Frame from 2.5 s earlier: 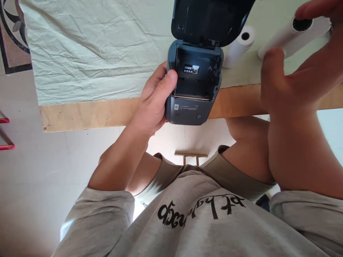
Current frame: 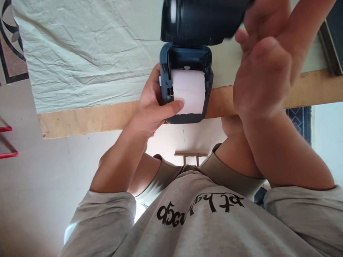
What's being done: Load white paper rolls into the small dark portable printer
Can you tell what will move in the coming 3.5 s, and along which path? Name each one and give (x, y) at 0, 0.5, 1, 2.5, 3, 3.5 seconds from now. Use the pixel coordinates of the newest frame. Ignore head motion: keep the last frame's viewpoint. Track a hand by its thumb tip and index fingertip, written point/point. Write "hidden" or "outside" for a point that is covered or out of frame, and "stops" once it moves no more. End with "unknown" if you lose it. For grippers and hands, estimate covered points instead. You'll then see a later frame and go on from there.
small dark portable printer: (186, 82) (187, 83) (188, 82) (192, 86) (192, 92) (192, 86)
white paper roll with narrow core: (188, 89) (188, 109) (188, 107) (197, 84) (198, 95) (309, 38)
left hand: (188, 101)/(180, 72) (183, 81)/(177, 66) (163, 61)/(180, 64) (176, 70)/(193, 67) (181, 81)/(196, 71) (175, 67)/(189, 69)

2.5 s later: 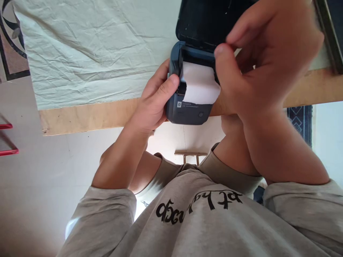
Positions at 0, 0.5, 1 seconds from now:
white paper roll with narrow core: (199, 81) (199, 92) (313, 34)
left hand: (178, 65)/(195, 64) (183, 77)/(198, 68) (178, 62)/(191, 65)
right hand: (220, 49)/(219, 55) (202, 95)/(205, 74) (311, 19)/(293, 30)

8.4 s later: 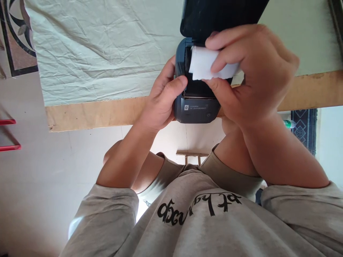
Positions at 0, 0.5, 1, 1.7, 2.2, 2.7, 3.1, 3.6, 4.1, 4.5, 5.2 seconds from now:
small dark portable printer: (198, 84) (200, 82) (205, 82) (205, 83) (204, 79) (202, 76) (202, 78) (203, 78) (202, 80) stops
white paper roll with wide black core: (212, 64) (200, 86) (208, 89) (204, 113) (203, 109) (202, 106) (199, 106) (198, 105) (208, 81) (204, 83) (277, 49)
left hand: (184, 74)/(194, 54) (192, 90)/(191, 50) (190, 108)/(188, 44) (191, 88)/(200, 67) (197, 82)/(200, 57) (182, 68)/(200, 55) (168, 58)/(195, 68) (173, 59)/(194, 68) (181, 66)/(198, 58) (178, 65)/(201, 62) (182, 68)/(201, 63)
right hand: (212, 74)/(213, 75) (200, 102)/(206, 98) unknown

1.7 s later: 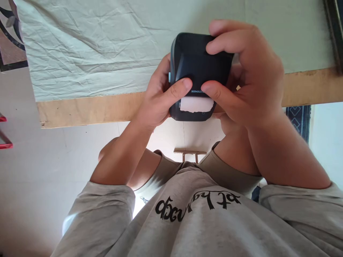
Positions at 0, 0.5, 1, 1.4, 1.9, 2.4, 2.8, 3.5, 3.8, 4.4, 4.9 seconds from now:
small dark portable printer: (199, 76) (197, 71) (196, 69) (196, 71) (198, 72) (197, 74) stops
white paper roll with wide black core: (196, 104) (195, 100) (194, 97) (192, 98) (191, 98) (201, 73) (198, 77) (270, 43) (317, 21) (308, 17) (308, 17)
white paper roll with narrow core: (244, 50) (244, 50) (244, 50) (244, 50) (244, 50) (244, 50) (244, 50) (244, 50) (244, 50) (244, 46) (252, 49)
left hand: (185, 81)/(194, 60) (191, 75)/(194, 49) (176, 60)/(193, 47) (162, 50)/(189, 61) (167, 52)/(188, 62) (175, 59)/(192, 51) (172, 57)/(196, 56) (177, 61)/(196, 56) (172, 55)/(194, 58) stops
right hand: (206, 88)/(203, 57) (203, 90)/(202, 51) (202, 88)/(200, 46) (204, 90)/(198, 47) (206, 89)/(216, 36) (250, 21)/(241, 25) (204, 76)/(204, 64) unknown

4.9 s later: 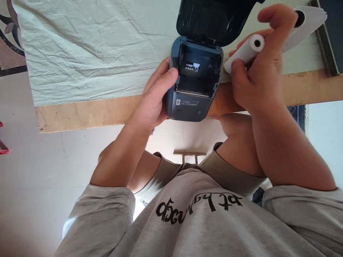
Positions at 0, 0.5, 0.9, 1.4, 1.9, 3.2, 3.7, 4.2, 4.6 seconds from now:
white paper roll with narrow core: (245, 54) (238, 58) (233, 58) (271, 26) (207, 62) (194, 83) (196, 87) (196, 102) (192, 108)
left hand: (170, 61)/(190, 60) (168, 61)/(190, 61) (166, 64)/(190, 61) (164, 64)/(190, 64) (166, 69)/(189, 60) (187, 91)/(182, 47) (189, 101)/(180, 44) (189, 100)/(182, 48) (180, 91)/(187, 59)
right hand: (240, 72)/(251, 24) (234, 79)/(243, 34) (227, 77)/(224, 54) (253, 53)/(286, 5) (201, 80)/(213, 67) (198, 89)/(206, 79) (232, 61)/(252, 20) unknown

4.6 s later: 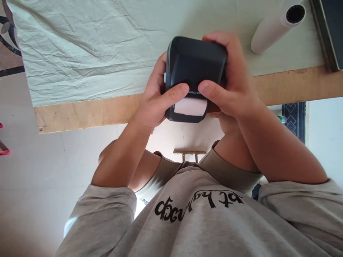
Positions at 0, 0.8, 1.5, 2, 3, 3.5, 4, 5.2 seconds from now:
white paper roll with wide black core: (277, 29) (277, 29) (277, 29) (277, 29) (277, 29) (277, 29) (279, 26) (278, 43)
white paper roll with narrow core: (191, 106) (191, 105) (200, 98) (203, 77) (280, 30) (237, 49) (235, 52) (235, 52)
left hand: (179, 89)/(185, 57) (165, 54)/(183, 65) (170, 51)/(193, 51) (183, 63)/(192, 54) (179, 57)/(196, 54) (178, 62)/(194, 52) (180, 59)/(197, 62) (175, 64)/(193, 60)
right hand: (198, 94)/(199, 45) (213, 80)/(205, 43) (212, 88)/(213, 41) (249, 27)/(241, 12) (297, 19)/(263, 15) (219, 71)/(230, 38) (260, 47)/(281, 6) (272, 63)/(288, 12)

